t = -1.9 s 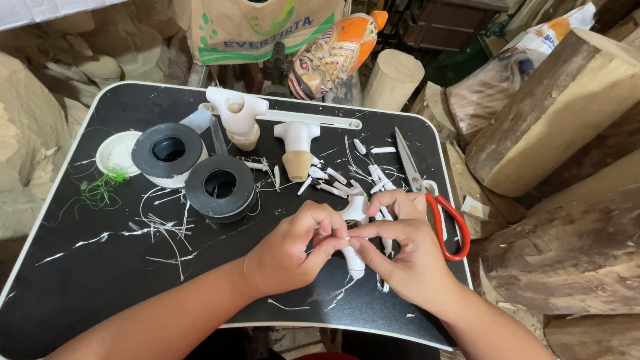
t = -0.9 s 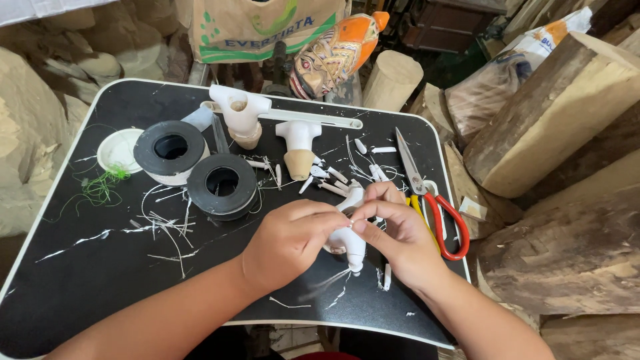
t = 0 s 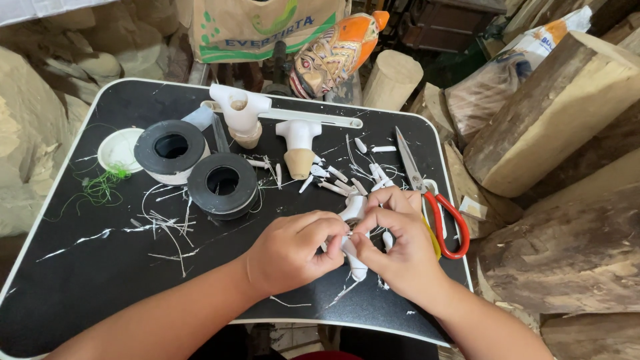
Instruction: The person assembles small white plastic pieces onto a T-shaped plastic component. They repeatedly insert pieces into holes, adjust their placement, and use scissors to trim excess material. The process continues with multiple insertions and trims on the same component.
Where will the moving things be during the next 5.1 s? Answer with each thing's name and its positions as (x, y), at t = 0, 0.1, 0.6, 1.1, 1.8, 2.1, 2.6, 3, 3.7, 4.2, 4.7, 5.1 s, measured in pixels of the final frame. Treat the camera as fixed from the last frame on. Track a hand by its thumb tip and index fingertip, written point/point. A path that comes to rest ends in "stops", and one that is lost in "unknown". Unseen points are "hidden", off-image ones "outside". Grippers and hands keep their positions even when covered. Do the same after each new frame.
white T-shaped puppet torso with strung arms: (353, 238) (354, 238) (350, 236) (340, 235) (336, 216) (332, 212) (339, 214) (332, 218) (335, 214) (355, 212) (340, 222) (338, 236)
left hand: (336, 230)/(338, 230) (332, 233)/(339, 228) (324, 228)/(333, 224) (322, 216)/(327, 229) (352, 239)/(339, 179) (349, 234)/(338, 178) (327, 210)/(331, 204) (319, 202)/(323, 202) (325, 204)/(331, 193) (327, 220)/(338, 195) (355, 256)/(354, 188) (347, 231)/(345, 220)
right hand: (350, 238)/(354, 243) (351, 239)/(355, 244) (356, 243)/(355, 250) (354, 245)/(351, 247) (409, 200)/(385, 171) (362, 219)/(366, 189) (364, 213)/(370, 195) (364, 215)/(370, 206) (375, 205)/(381, 203) (392, 197)/(377, 200) (373, 217)/(364, 224) (353, 220)/(355, 227)

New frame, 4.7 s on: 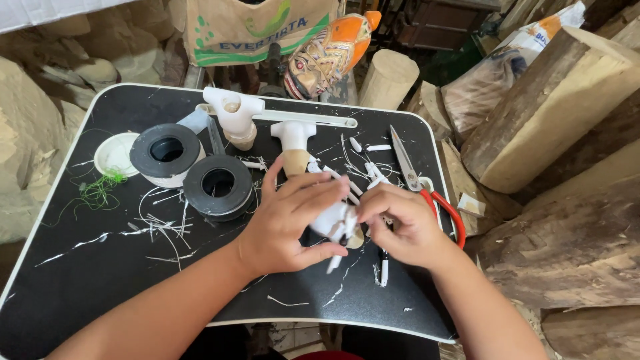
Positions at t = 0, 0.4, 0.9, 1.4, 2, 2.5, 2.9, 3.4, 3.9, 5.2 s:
white T-shaped puppet torso with strung arms: (334, 221) (333, 236) (333, 232) (327, 222) (340, 219) (337, 219) (333, 220) (330, 225) (334, 226) (341, 235)
left hand: (350, 254)/(347, 187) (342, 230)/(340, 219) (328, 217)/(318, 221) (330, 207)/(334, 208) (323, 198)/(326, 203) (322, 201)/(318, 204) (321, 203)/(319, 201) (330, 209)/(331, 205) (336, 215)/(333, 199) (333, 217)/(334, 215)
right hand: (367, 216)/(358, 222) (347, 219)/(349, 225) (346, 208)/(352, 211) (335, 228)/(337, 228) (357, 201)/(338, 199) (325, 237)/(335, 205) (338, 219)/(330, 203) (335, 208)/(331, 203) (340, 201)/(334, 208) (467, 184)/(440, 145)

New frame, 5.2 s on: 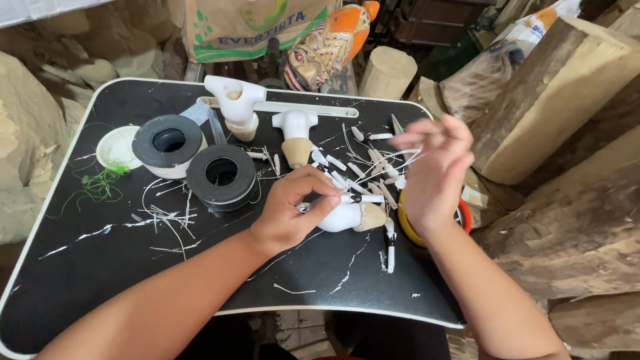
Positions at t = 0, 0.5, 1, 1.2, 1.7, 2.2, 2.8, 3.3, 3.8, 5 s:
left hand: (337, 198)/(338, 197) (338, 200)/(339, 197) (340, 199)/(342, 202) (338, 198)/(341, 200) (338, 196)/(340, 199) (339, 193)/(342, 195) (338, 189)/(335, 188) (341, 188)/(338, 180) (339, 188)/(347, 184) (337, 188)/(337, 187)
right hand: (472, 156)/(443, 120) (345, 225)/(361, 169) (332, 214)/(334, 179) (336, 211)/(339, 194) (340, 201)/(344, 199) (348, 201)/(359, 203) (347, 160)/(323, 166) (334, 171)/(332, 150) (337, 172)/(338, 179) (335, 178)/(353, 150)

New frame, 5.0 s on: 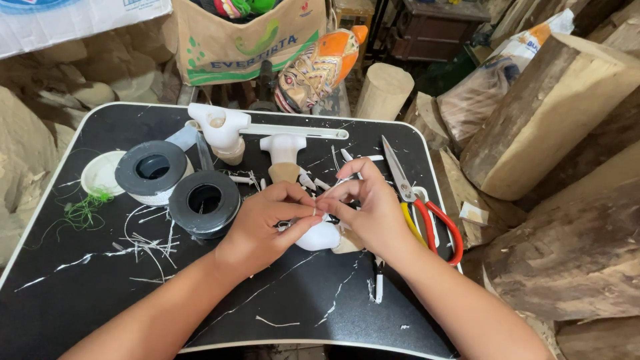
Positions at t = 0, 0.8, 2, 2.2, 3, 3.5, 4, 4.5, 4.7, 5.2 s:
left hand: (319, 219)/(319, 218) (308, 206)/(312, 200) (308, 208)/(307, 207) (308, 208)/(307, 208) (311, 210)/(310, 210) (309, 212)/(311, 211) (306, 210)/(308, 206) (308, 209)/(308, 205) (307, 205)/(306, 204) (316, 224)/(312, 198)
right hand: (317, 208)/(336, 179) (317, 204)/(337, 176) (316, 197)/(334, 185) (341, 177)/(367, 150) (317, 202)/(315, 196) (317, 206)/(317, 200) (316, 215)/(312, 207) (319, 207)/(313, 206) (327, 199)/(324, 198) (337, 197)/(333, 200)

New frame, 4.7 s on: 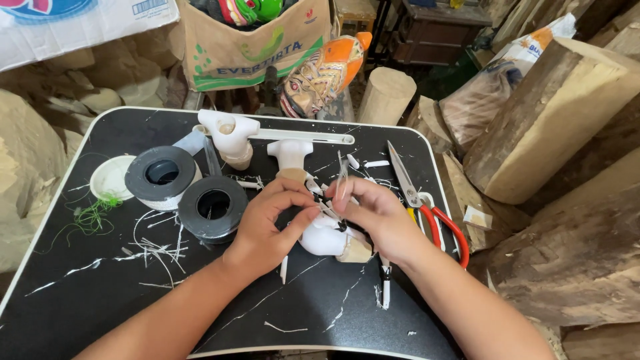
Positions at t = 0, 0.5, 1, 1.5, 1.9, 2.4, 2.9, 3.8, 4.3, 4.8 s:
white T-shaped puppet torso with strung arms: (332, 241) (329, 244) (327, 243) (316, 229) (329, 235) (330, 242) (323, 240) (319, 244) stops
left hand: (316, 210)/(315, 209) (324, 228)/(320, 203) (315, 211)/(309, 207) (319, 226)/(327, 230) (319, 230)/(320, 221) (325, 239)/(323, 236) (319, 227)/(315, 224) (313, 217)/(314, 218) (310, 213)/(312, 214) (312, 208)/(312, 207)
right hand: (335, 203)/(332, 202) (346, 201)/(342, 205) (353, 203)/(350, 205) (318, 269)/(314, 272) (332, 205)/(330, 200) (324, 214)/(334, 196) (329, 222)/(329, 211) (324, 216)/(331, 208) (324, 223)/(339, 198) (324, 222)/(341, 197)

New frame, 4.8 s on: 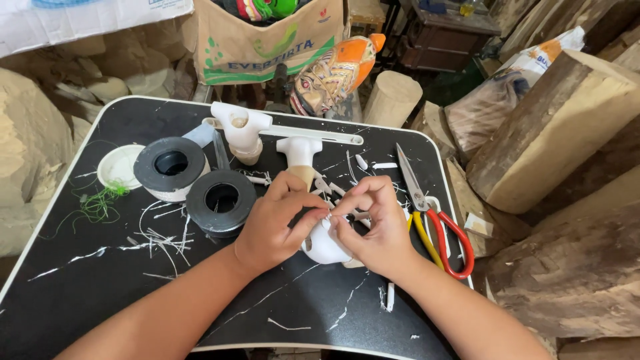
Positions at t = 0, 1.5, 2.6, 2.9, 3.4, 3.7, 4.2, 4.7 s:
left hand: (323, 207)/(323, 205) (320, 210)/(322, 205) (319, 215)/(317, 225) (321, 219)/(315, 226) (324, 221)/(315, 226) (317, 219)/(311, 231) (304, 212)/(309, 219) (318, 216)/(308, 226)
right hand: (334, 221)/(352, 197) (334, 216)/(352, 197) (335, 213)/(354, 192) (335, 218)/(353, 197) (335, 220)/(352, 203) (338, 221)/(354, 210) (337, 219)/(352, 209) (334, 221)/(346, 211)

